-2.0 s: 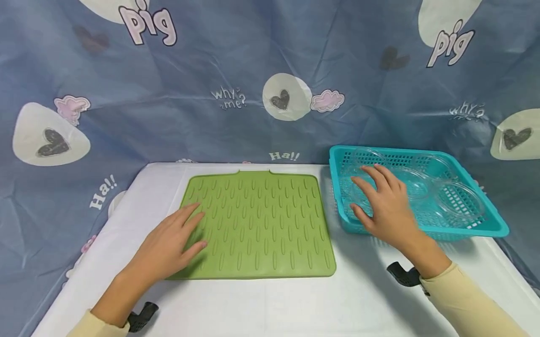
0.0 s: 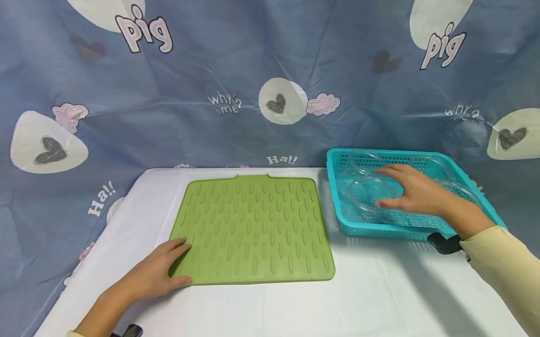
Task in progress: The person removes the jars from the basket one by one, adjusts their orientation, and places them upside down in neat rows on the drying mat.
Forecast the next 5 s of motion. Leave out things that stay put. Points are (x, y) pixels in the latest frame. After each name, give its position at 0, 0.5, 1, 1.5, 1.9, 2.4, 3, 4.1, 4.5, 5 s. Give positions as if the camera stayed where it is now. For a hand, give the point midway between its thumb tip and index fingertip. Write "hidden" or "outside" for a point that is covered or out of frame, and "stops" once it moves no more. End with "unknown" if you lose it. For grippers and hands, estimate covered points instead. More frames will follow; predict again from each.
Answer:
clear plastic jar: (368, 200) (368, 200) (367, 201) (373, 192) (374, 186) (377, 179) (363, 157) (299, 158) (281, 170) (272, 182)
right hand: (368, 188) (362, 195) (358, 196) (370, 179) (373, 168) (375, 160) (361, 141) (293, 155) (269, 167) (254, 180)

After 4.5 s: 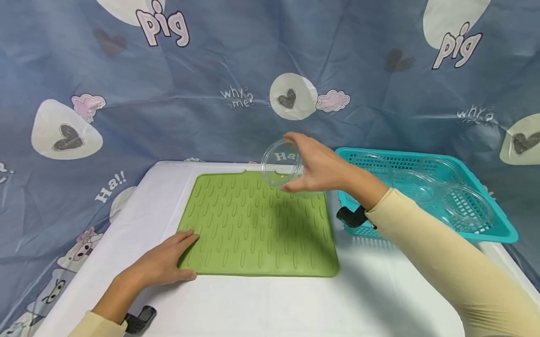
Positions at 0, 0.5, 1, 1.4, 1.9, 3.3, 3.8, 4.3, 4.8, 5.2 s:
clear plastic jar: (287, 166) (278, 177) (271, 185) (270, 191) (273, 197) (264, 215) (260, 223) (257, 230) (256, 230) (251, 227)
left hand: (193, 256) (196, 252) (196, 251) (198, 250) (217, 207) (250, 215) (242, 223) (241, 228) (235, 227) (229, 223)
right hand: (276, 162) (261, 174) (251, 182) (251, 187) (256, 195) (243, 205) (248, 218) (259, 227) (261, 230) (267, 229)

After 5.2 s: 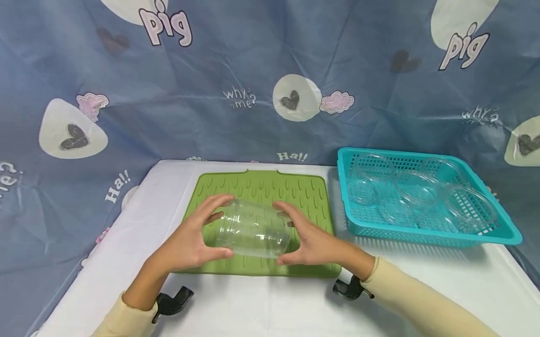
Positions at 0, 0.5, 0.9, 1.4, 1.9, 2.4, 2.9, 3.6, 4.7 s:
clear plastic jar: (252, 229) (247, 225) (242, 224) (240, 222) (240, 228) (254, 205) (265, 186) (262, 178) (245, 174)
left hand: (230, 225) (217, 219) (212, 218) (208, 216) (206, 226) (205, 243) (191, 253) stops
right hand: (269, 231) (264, 224) (259, 219) (257, 218) (259, 221) (269, 199) (276, 182) (270, 171) (245, 166)

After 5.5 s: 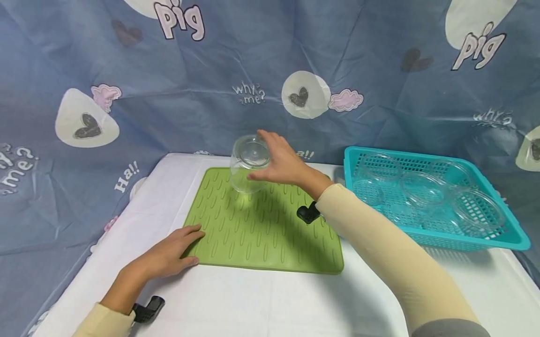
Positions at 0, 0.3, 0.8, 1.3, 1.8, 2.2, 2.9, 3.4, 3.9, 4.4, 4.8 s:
clear plastic jar: (251, 164) (243, 163) (234, 162) (235, 166) (231, 172) (224, 172) stops
right hand: (248, 154) (239, 151) (230, 152) (232, 152) (230, 157) (221, 159) (220, 161) (220, 161) (225, 150) (276, 150) (297, 163)

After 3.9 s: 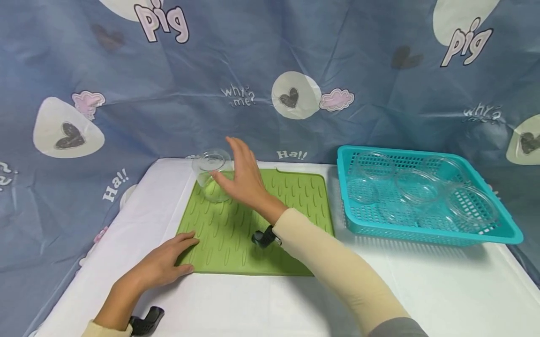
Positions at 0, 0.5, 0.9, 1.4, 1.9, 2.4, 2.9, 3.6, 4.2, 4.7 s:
right hand: (215, 154) (267, 154) (288, 166) (336, 159) (367, 161) stops

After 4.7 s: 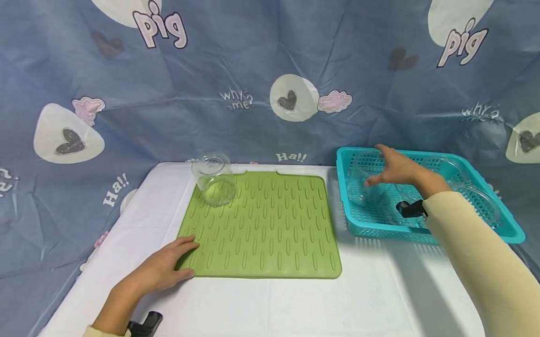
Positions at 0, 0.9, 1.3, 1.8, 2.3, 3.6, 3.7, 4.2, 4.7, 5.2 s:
clear plastic jar: (369, 176) (379, 164) (386, 165) (389, 167) (387, 163) (313, 164) (304, 168) (277, 188) (272, 194) (276, 201)
right hand: (364, 163) (379, 154) (388, 155) (393, 158) (390, 152) (309, 164) (298, 168) (265, 185) (262, 194) (266, 200)

